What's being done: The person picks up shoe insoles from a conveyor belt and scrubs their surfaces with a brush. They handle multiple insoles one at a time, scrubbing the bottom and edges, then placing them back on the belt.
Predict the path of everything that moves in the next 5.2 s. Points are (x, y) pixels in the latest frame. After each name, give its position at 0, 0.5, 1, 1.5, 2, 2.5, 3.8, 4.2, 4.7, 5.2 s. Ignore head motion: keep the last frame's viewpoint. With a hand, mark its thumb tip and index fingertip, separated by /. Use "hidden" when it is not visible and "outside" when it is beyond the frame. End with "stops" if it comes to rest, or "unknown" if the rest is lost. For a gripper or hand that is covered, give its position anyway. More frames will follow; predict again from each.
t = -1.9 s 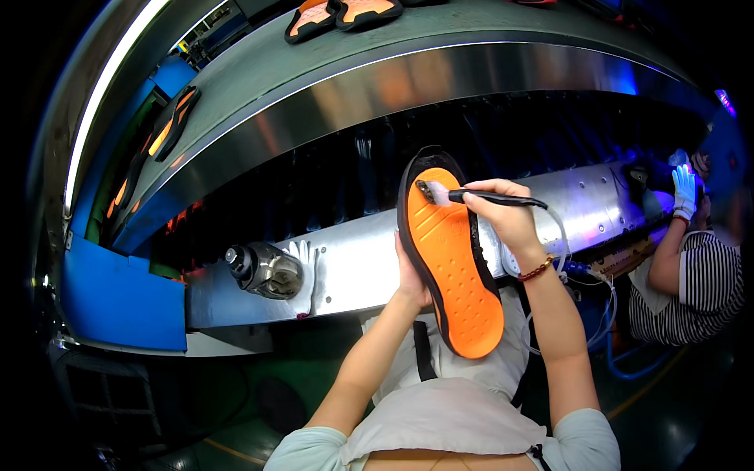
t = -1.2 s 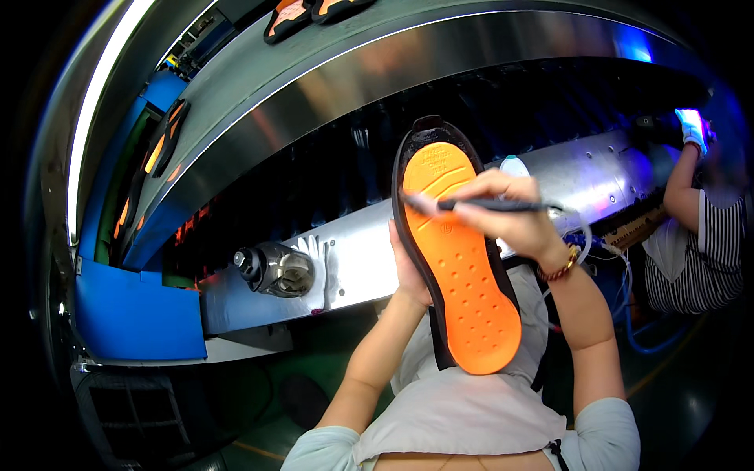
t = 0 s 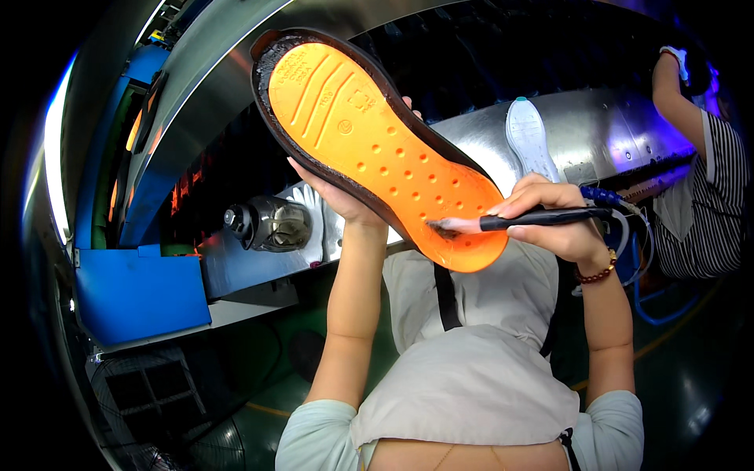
black-handled brush with hose: (512, 220) (521, 257) (490, 236) (524, 263) (541, 258) (548, 206) (518, 200) (470, 121) (476, 96) (478, 157)
orange sole with black rim: (377, 153) (376, 149) (428, 117) (479, 201) (463, 232) (453, 217) (441, 178) (427, 158) (420, 153) (418, 161)
left hand: (285, 159)/(346, 92) (276, 159)/(325, 106) (352, 189)/(397, 150) (417, 190)/(447, 205) (410, 206)/(430, 230) (349, 213)/(381, 219) (369, 178)/(397, 186) (390, 158)/(425, 171) (374, 166)/(404, 174) (366, 175)/(392, 171)
right hand: (511, 235)/(501, 216) (519, 272)/(506, 257) (492, 253)/(484, 232) (511, 283)/(495, 274) (532, 270)/(518, 266) (556, 234)/(547, 219) (514, 226)/(494, 202) (436, 124)/(449, 151) (461, 75)/(467, 96) (455, 152)/(451, 143)

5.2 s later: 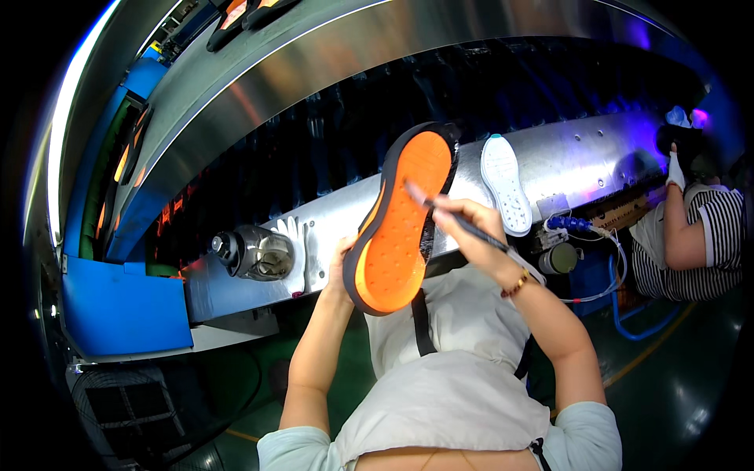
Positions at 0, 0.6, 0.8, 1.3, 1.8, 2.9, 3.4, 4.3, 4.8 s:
black-handled brush with hose: (459, 220) (559, 196) (535, 196) (536, 208) (544, 226) (545, 195) (537, 206) (459, 243) (466, 231)
orange sole with black rim: (403, 218) (274, 155) (149, 89) (147, 106) stops
orange sole with black rim: (232, 21) (232, 21) (232, 21) (232, 21) outside (302, 62) (324, 241) (417, 206) (436, 234)
left hand: (353, 234)/(377, 230) (217, 232)/(242, 215) (129, 133)/(136, 89) (218, 39)/(196, 26) (248, 20)/(244, 17) (292, 167)/(293, 131) (270, 262)/(324, 208) (358, 189)/(411, 169) (355, 205)/(403, 173)
right hand: (437, 216)/(435, 205) (589, 196)/(574, 192) (565, 194)/(550, 193) (560, 212)/(551, 210) (562, 225)/(555, 225) (546, 197)/(546, 185) (541, 208)/(537, 194) (445, 238)/(441, 229) (444, 240)/(433, 224)

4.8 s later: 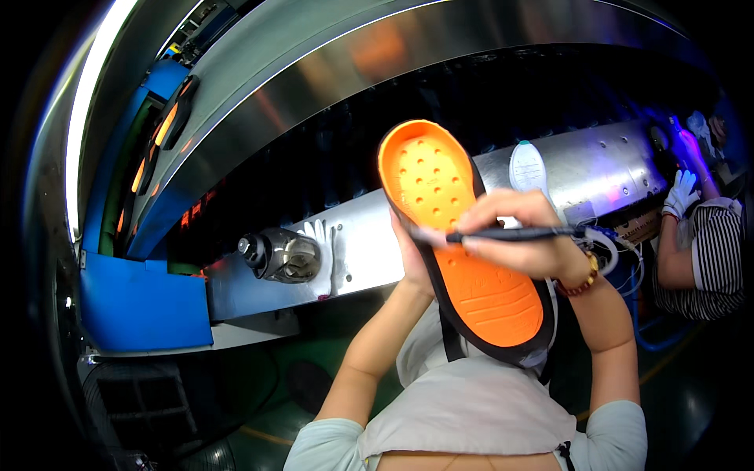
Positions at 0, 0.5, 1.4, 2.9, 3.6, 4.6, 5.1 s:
black-handled brush with hose: (495, 235) (505, 232) (544, 265) (511, 230) (544, 264) (557, 245) (537, 209)
orange sole with black rim: (465, 241) (442, 221) (401, 190) (424, 145) (501, 203) (469, 221) (473, 221)
left hand: (385, 212)/(432, 180) (357, 207)/(411, 169) (303, 190)/(355, 141) (340, 212)/(403, 158) (417, 188)/(460, 187) (371, 201)/(424, 195) (422, 194)/(476, 193)
right hand: (474, 245)/(463, 229) (490, 244)/(478, 224) (536, 285)/(531, 267) (514, 257)/(507, 235) (523, 288)/(507, 278) (552, 261)/(540, 241) (529, 219)/(524, 201)

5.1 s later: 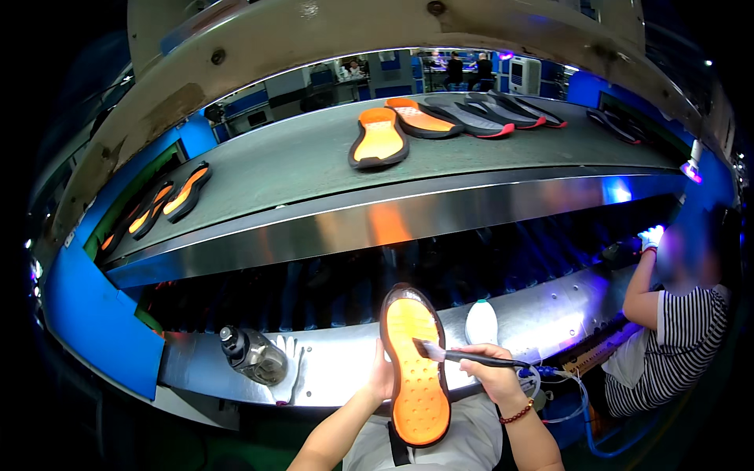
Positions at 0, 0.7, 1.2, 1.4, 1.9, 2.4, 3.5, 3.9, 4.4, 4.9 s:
black-handled brush with hose: (469, 357) (469, 363) (469, 361) (474, 360) (479, 346) (484, 333) (482, 334) (482, 332) (477, 311) (451, 397)
orange sole with black rim: (416, 365) (413, 369) (427, 368) (431, 368) (436, 369) (437, 367) (435, 367) (438, 365) (437, 369) (405, 353)
left hand: (376, 337)/(422, 342) (369, 343)/(416, 340) (383, 343)/(430, 340) (383, 344)/(431, 341) (388, 347)/(444, 342) (387, 343)/(451, 341) (381, 343)/(437, 337) (380, 346)/(437, 336) (383, 348)/(442, 339) (357, 340)/(408, 329)
right hand: (461, 364)/(459, 350) (463, 367)/(457, 353) (464, 366)/(458, 352) (467, 366)/(462, 350) (478, 350)/(475, 336) (482, 339)/(479, 323) (477, 340)/(474, 324) (476, 339)/(473, 324) (473, 312)/(470, 301) (440, 396)/(437, 387)

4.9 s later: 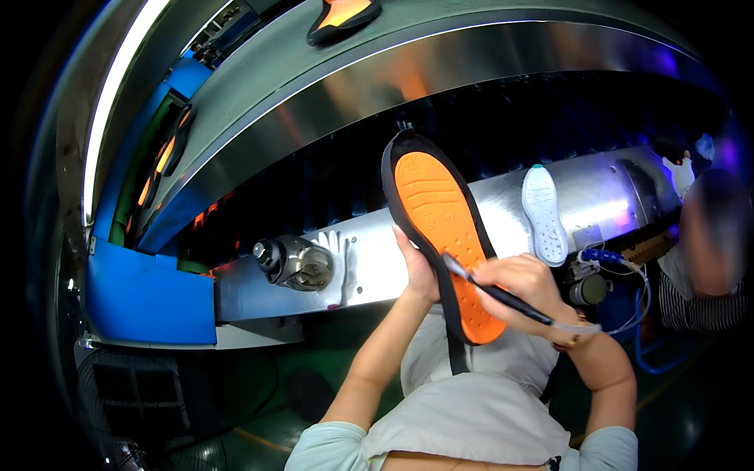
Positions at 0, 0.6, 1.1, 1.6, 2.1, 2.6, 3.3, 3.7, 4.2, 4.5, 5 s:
black-handled brush with hose: (497, 292) (522, 238) (522, 288) (523, 292) (540, 275) (529, 294) (553, 316) (579, 310) (591, 304) (599, 290) (563, 292)
orange sole with black rim: (444, 235) (467, 261) (425, 224) (401, 208) (404, 198) (500, 204) (491, 287) (477, 284) (467, 292) (460, 293) (476, 289)
left hand: (389, 226)/(446, 206) (401, 231)/(462, 206) (362, 225)/(417, 180) (325, 224)/(394, 151) (320, 203)/(392, 140) (432, 219)/(473, 218) (476, 260)/(492, 271) (437, 261)/(458, 274) (410, 259)/(435, 270) (412, 258)/(437, 268) (428, 266)/(454, 274)
right hand: (485, 290)/(481, 279) (505, 250)/(494, 225) (509, 295)/(500, 284) (518, 307)/(510, 293) (544, 290)/(535, 274) (532, 311)/(524, 292) (554, 326)/(542, 325) (578, 323)/(569, 312) (587, 317)/(575, 311) (591, 306)/(581, 296) (564, 309)/(550, 299)

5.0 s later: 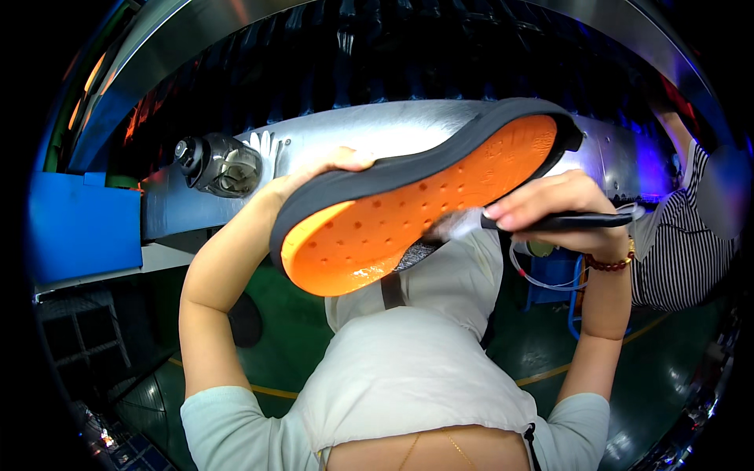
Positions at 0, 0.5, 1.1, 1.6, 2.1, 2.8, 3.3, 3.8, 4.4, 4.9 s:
black-handled brush with hose: (524, 221) (591, 167) (513, 158) (486, 198) (547, 174) (534, 180) (550, 201) (544, 205) (540, 199) (551, 188)
orange sole with black rim: (422, 198) (416, 183) (423, 169) (413, 156) hidden outside stops
left hand: (367, 164)/(397, 181) (343, 146)/(373, 163) (366, 166)/(406, 174) (380, 158)/(415, 165) unknown
right hand: (522, 241)/(508, 225) (596, 190)/(596, 162) (508, 156)/(500, 149) (489, 191)/(481, 185) (573, 174)/(557, 170) (557, 182)/(545, 179) (564, 202)/(556, 193) (559, 207)/(553, 200) (563, 202)/(554, 199) (568, 195)/(561, 186)

